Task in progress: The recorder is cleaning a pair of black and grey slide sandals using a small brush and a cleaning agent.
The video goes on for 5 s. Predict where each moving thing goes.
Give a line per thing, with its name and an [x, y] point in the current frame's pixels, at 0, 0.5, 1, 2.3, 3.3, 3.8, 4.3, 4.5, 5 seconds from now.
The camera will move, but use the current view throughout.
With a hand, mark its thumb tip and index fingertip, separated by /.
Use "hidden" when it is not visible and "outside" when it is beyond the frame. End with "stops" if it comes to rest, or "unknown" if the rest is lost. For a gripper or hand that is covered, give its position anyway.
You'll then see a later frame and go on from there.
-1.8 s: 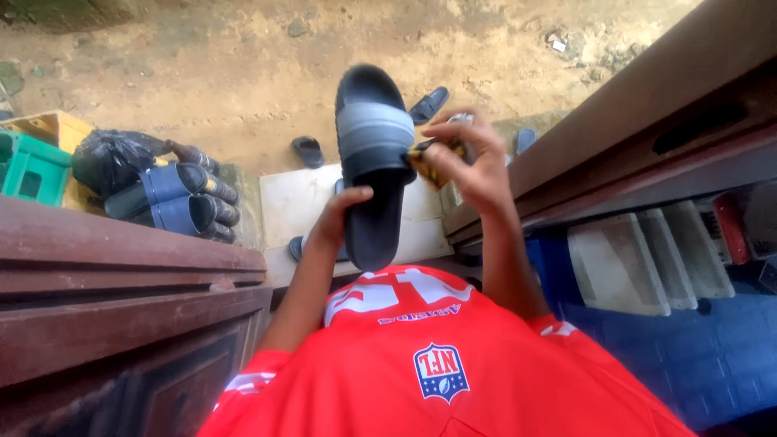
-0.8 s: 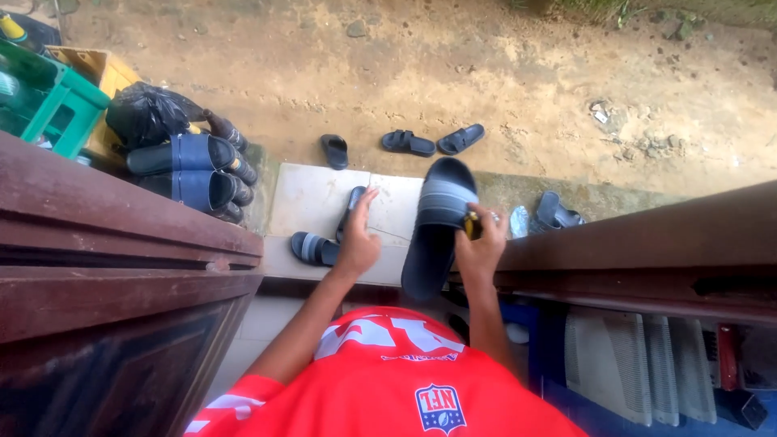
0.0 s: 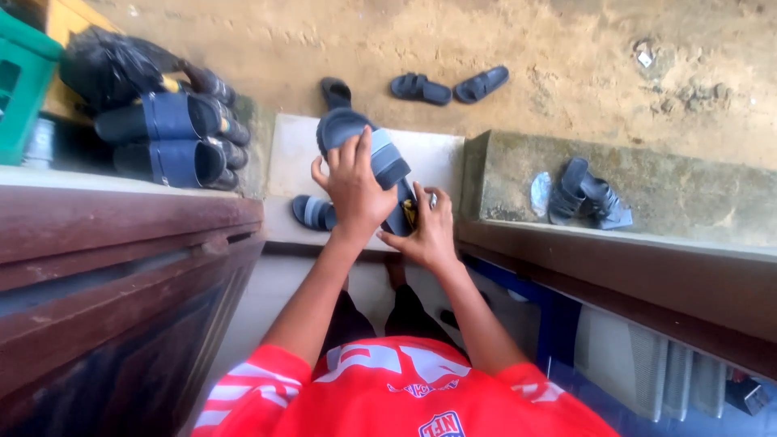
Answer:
black slide sandal with grey striped strap: [376, 170] [402, 186] [393, 177] [418, 140] [506, 100] [584, 50] [614, 102] [542, 66] [607, 39]
black slide sandal with grey striped strap: [321, 215] [321, 215] [321, 198] [319, 200] [471, 86] [472, 33] [411, 36] [504, 43] [568, 15]
yellow and black patterned cloth: [414, 211] [414, 227] [400, 206] hidden hidden hidden hidden hidden hidden
left hand: [395, 180]/[365, 127] [409, 193]/[386, 160] [345, 199]/[329, 221] [314, 195]/[326, 198] [465, 93]/[477, 109] [469, 40]/[473, 50] [438, 30]/[432, 38] [488, 40]/[467, 41] outside
right hand: [383, 236]/[421, 183] [394, 227]/[410, 200] [383, 205]/[396, 191] [442, 158]/[409, 154] [504, 101]/[484, 104] [565, 68]/[541, 73] [601, 92]/[578, 94] [556, 85]/[535, 92] [623, 46]/[593, 48]

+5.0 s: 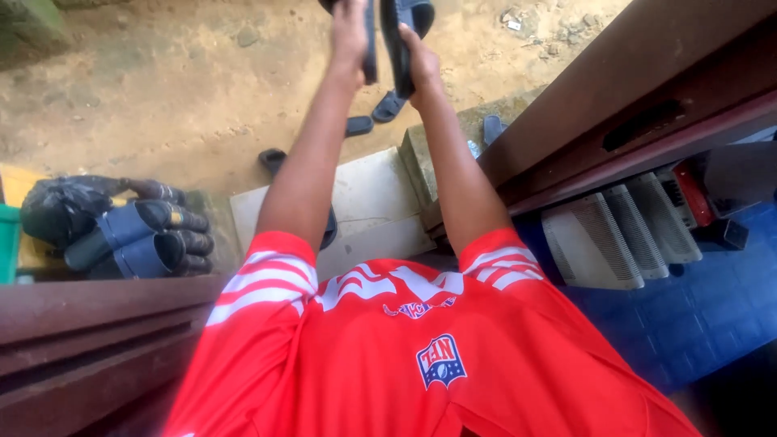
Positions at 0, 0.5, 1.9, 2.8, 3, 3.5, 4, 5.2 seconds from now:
black slide sandal with grey striped strap: [399, 27] [438, 36] [461, 21] [372, 112] [353, 107] [449, 80] [339, 116] [333, 57]
black slide sandal with grey striped strap: [362, 24] [362, 56] [304, 90] [283, 85] [285, 85] [275, 82] [274, 34] [292, 40]
left hand: [353, 1]/[349, 0] [339, 50]/[371, 64] [279, 96]/[318, 102] [264, 93]/[295, 90] [265, 93]/[294, 89] [257, 86]/[285, 79] [263, 71]/[293, 66] [295, 92]/[321, 80]
right hand: [409, 25]/[399, 38] [428, 42]/[417, 52] [399, 100]/[426, 70] [383, 163]/[389, 127] [358, 180]/[369, 133] [384, 143]/[409, 113] [385, 168]/[401, 136] [345, 117]/[361, 103]

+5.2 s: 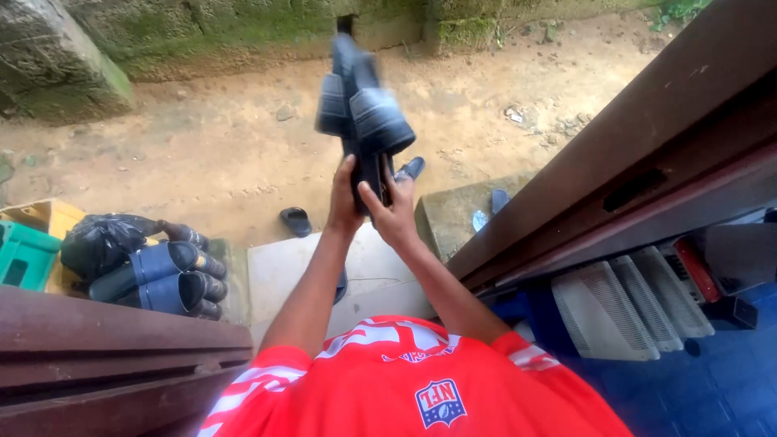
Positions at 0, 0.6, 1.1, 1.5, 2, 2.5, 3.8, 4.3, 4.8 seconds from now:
black slide sandal with grey striped strap: [376, 131] [413, 155] [460, 122] [420, 126] [415, 148] [397, 173] [352, 250] [345, 257] [353, 260]
black slide sandal with grey striped strap: [342, 115] [379, 136] [323, 134] [335, 143] [366, 162] [348, 200] [300, 273] [293, 279] [308, 293]
yellow and black patterned cloth: hidden hidden hidden hidden hidden hidden [384, 282] [379, 287] [398, 295]
left hand: [340, 157]/[362, 148] [389, 164]/[388, 149] [333, 165]/[342, 163] [337, 164]/[345, 164] [371, 187]/[370, 172] [360, 220]/[353, 205] [308, 298]/[289, 300] [300, 311]/[279, 285] [320, 328]/[291, 302]
right hand: [382, 180]/[396, 169] [404, 191]/[393, 192] [483, 138]/[447, 137] [417, 162]/[406, 160] [414, 187]/[406, 185] [409, 217]/[397, 212] [374, 279]/[379, 274] [369, 288]/[376, 283] [383, 296]/[392, 294]

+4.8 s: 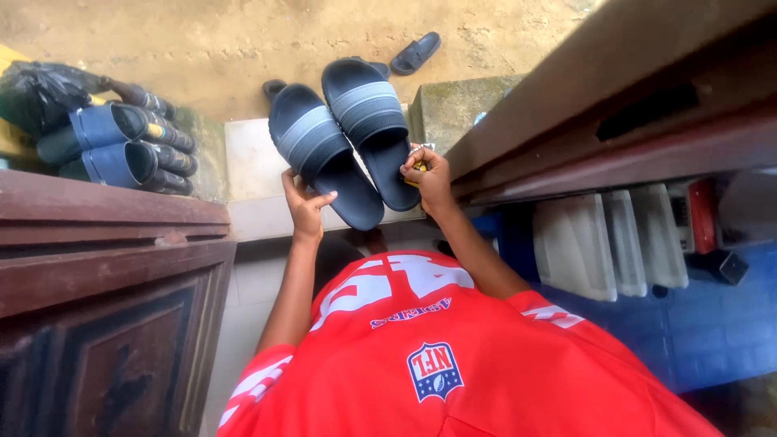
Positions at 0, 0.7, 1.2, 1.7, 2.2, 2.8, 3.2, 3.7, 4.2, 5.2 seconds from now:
black slide sandal with grey striped strap: [371, 131] [484, 244] [600, 315] [659, 353] [650, 331] [663, 329] [663, 329] [663, 329] hidden hidden
black slide sandal with grey striped strap: [324, 155] [444, 270] [575, 328] [626, 363] [606, 334] [625, 335] [625, 335] [625, 335] hidden hidden
plain black slide sandal: [354, 161] [354, 161] [354, 161] [354, 161] [354, 161] [354, 161] [354, 161] [354, 161] [354, 161] [354, 128]
yellow and black patterned cloth: [416, 171] [519, 294] [623, 370] [688, 400] [679, 367] [704, 361] [559, 289] [480, 240] [475, 167] [392, 132]
left hand: [334, 196]/[304, 167] [435, 298]/[414, 259] [545, 349]/[528, 307] [604, 380]/[579, 338] [584, 352]/[558, 320] [560, 315]/[555, 305] [441, 287]/[452, 289] [365, 282]/[373, 274] [360, 226]/[354, 209] [357, 142]/[353, 136]
right hand: [401, 172]/[410, 170] [504, 290]/[514, 289] [608, 366]/[619, 366] [677, 394]/[688, 392] [669, 368]/[672, 361] [697, 352]/[707, 345] [556, 282]/[565, 271] [481, 229]/[489, 218] [461, 173]/[470, 159] [387, 122]/[390, 120]

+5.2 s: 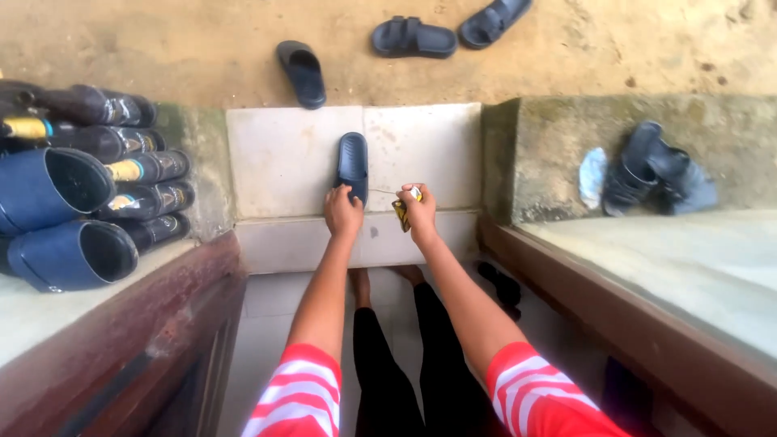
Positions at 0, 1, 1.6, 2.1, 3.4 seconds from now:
plain black slide sandal: [352, 170] [337, 183] outside outside [245, 394]
yellow and black patterned cloth: [406, 208] [451, 243] outside outside outside
left hand: [354, 199]/[349, 188] [281, 196]/[312, 168] outside/[358, 378] outside [421, 406]/[389, 346]
right hand: [400, 192]/[405, 188] [461, 240]/[454, 221] outside unknown

